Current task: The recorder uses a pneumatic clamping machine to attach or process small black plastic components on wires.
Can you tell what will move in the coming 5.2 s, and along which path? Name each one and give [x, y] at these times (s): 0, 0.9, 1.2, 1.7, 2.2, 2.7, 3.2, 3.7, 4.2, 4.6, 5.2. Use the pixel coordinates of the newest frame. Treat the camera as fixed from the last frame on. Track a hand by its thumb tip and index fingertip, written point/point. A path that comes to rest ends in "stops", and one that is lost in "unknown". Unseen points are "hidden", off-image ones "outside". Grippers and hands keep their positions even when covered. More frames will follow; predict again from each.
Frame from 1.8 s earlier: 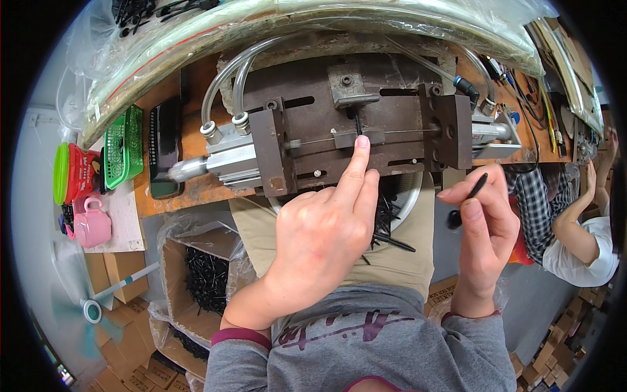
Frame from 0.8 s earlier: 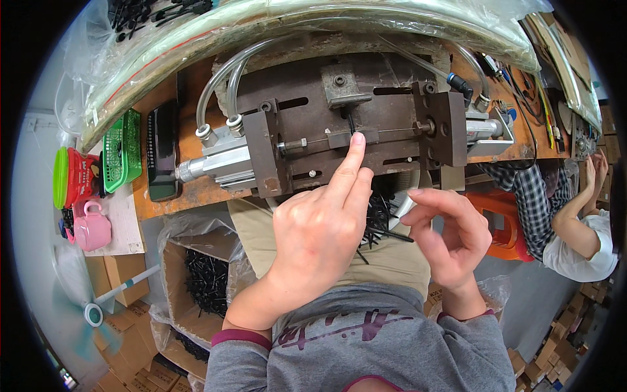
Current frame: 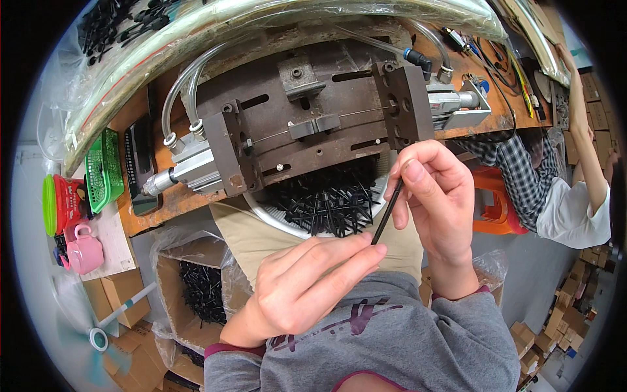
black plastic brush wand: [387, 213] [391, 218] [386, 214] [382, 198] [360, 177] [310, 116] hidden hidden hidden hidden hidden
left hand: [367, 275]/[379, 256] [360, 280]/[366, 260] [358, 275]/[362, 253] [360, 266]/[363, 246] [350, 236]/[349, 215] [329, 185]/[325, 166] unknown
right hand: [413, 159]/[395, 161] [410, 168]/[387, 184] [403, 178]/[381, 188] [375, 207]/[369, 199] [373, 201]/[376, 144] [366, 222]/[364, 214] [344, 240]/[341, 234] [343, 253]/[341, 247] [344, 249]/[344, 244] [378, 220]/[371, 203] [334, 186]/[310, 160]

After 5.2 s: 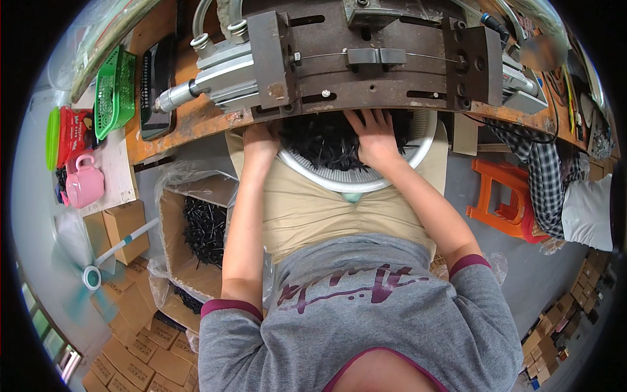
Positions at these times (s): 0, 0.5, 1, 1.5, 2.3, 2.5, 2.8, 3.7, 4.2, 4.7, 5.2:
white round basket of black parts: [343, 147] [342, 151] [343, 149] [333, 148] [345, 145] [346, 147] [347, 147] [387, 164] stops
bunch of black plastic wands: hidden hidden hidden hidden hidden hidden hidden hidden outside [390, 107] [297, 100]
black plastic brush wand: hidden hidden hidden hidden hidden hidden hidden hidden hidden outside [423, 80]
left hand: [275, 125]/[267, 115] [283, 152]/[271, 134] [348, 186]/[363, 166] [332, 199]/[346, 181] [355, 199]/[375, 183] [352, 200]/[371, 184] [362, 204]/[381, 186] [402, 250]/[394, 156] [421, 80]/outside [394, 132]/[395, 132] [299, 130]/[330, 142]
right hand: [364, 139]/[345, 107] [379, 157]/[374, 111] unknown

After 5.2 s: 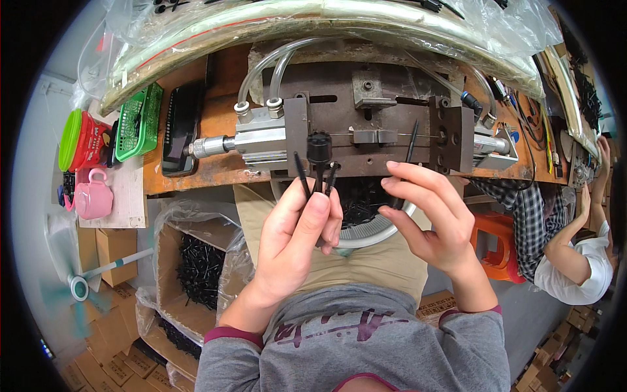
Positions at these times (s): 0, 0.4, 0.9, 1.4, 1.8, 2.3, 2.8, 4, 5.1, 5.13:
bunch of black plastic wands: [317, 171] [292, 178] [315, 173] [301, 181] [246, 184] [261, 191] [319, 229] [245, 205] [295, 201] [299, 199]
black plastic brush wand: [408, 162] [374, 128] [379, 143] hidden hidden hidden hidden hidden hidden hidden
black plastic brush wand: hidden hidden hidden [373, 129] [357, 126] hidden hidden hidden hidden hidden
left hand: [318, 195]/[338, 204] [301, 194]/[323, 200] [325, 188]/[348, 194] [297, 204]/[318, 211] [261, 192]/[283, 199] [273, 185]/[289, 172] [327, 219]/[328, 210] [248, 209]/[265, 191] [330, 224]/[305, 147] [330, 226]/[305, 148]
right hand: [385, 214]/[390, 185] [373, 192]/[374, 172] [366, 249]/[361, 224] [380, 197]/[380, 180] [354, 191]/[362, 179] [346, 228]/[358, 208] [408, 256]/[388, 238] [337, 192]/[347, 174] [361, 211]/[368, 194] [358, 208]/[365, 192]

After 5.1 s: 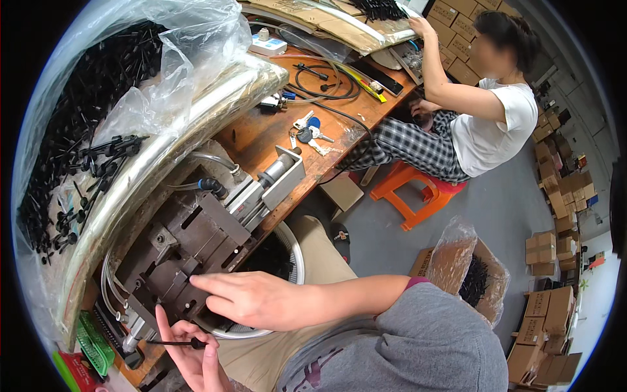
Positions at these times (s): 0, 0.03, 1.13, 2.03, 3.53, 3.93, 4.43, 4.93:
bunch of black plastic wands: hidden hidden hidden hidden [118, 146] [125, 117] [183, 239] [232, 269]
left hand: [209, 341]/[164, 307] [210, 343]/[163, 308] [199, 344]/[178, 333] [232, 343]/[200, 338] [227, 292]/[214, 285] [224, 295]/[212, 287] [209, 312]/[180, 298] [232, 319]/[210, 306]
right hand: [226, 315]/[218, 302] [226, 313]/[219, 301] [216, 303]/[217, 293] [227, 297]/[222, 290] [132, 141]/[126, 117] [135, 125]/[141, 114] [158, 235]/[173, 246] [211, 266]/[228, 288]

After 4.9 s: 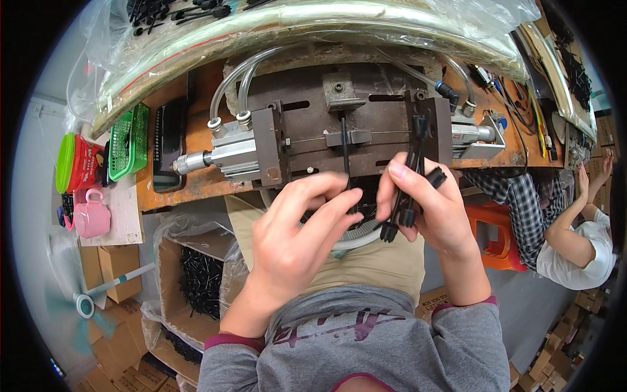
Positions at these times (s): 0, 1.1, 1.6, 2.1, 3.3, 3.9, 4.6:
bunch of black plastic wands: [411, 181] [420, 189] [426, 194] [414, 172] [454, 210] [434, 241] [424, 235]
black plastic brush wand: hidden [399, 226] [347, 130] [351, 153] hidden hidden hidden
black plastic brush wand: hidden hidden hidden hidden hidden [355, 184] [350, 146]
left hand: [348, 223]/[347, 195] [378, 257]/[391, 237] [348, 195]/[351, 176] [383, 248]/[402, 220] [364, 203]/[365, 173] [378, 233]/[377, 200] [374, 226]/[377, 193]
right hand: [393, 161]/[382, 193] [416, 157]/[391, 191] [420, 170]/[402, 217] [406, 163]/[389, 204] [428, 196]/[442, 189] [398, 212]/[402, 176] [402, 202]/[407, 172]

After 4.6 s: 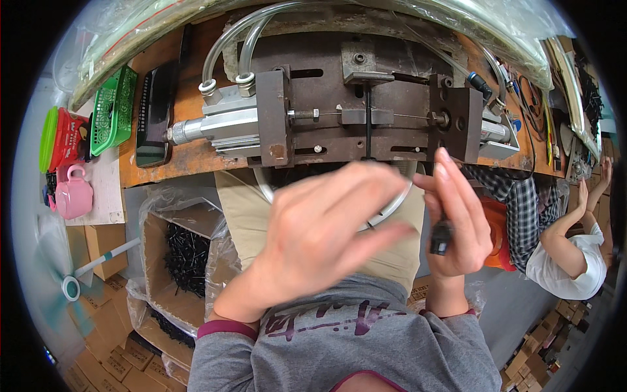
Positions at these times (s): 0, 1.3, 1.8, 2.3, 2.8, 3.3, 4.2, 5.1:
black plastic brush wand: hidden [418, 185] [357, 115] [365, 105] [364, 101] hidden hidden hidden
bunch of black plastic wands: hidden hidden hidden outside [486, 16] [522, 152] [423, 185] [438, 198]
black plastic brush wand: hidden hidden hidden hidden hidden [387, 196] [367, 132] hidden
left hand: [386, 220]/[396, 184] [397, 218]/[410, 159] [347, 190]/[362, 158] [356, 188]/[367, 166] [361, 183]/[368, 157] [376, 245]/[382, 201] [400, 230]/[414, 211] [384, 213]/[390, 186]
right hand: [418, 195]/[431, 164] [439, 190]/[431, 155] outside outside [465, 12]/[464, 44] [495, 132]/[456, 146] [411, 160]/[388, 209] [474, 153]/[429, 205]

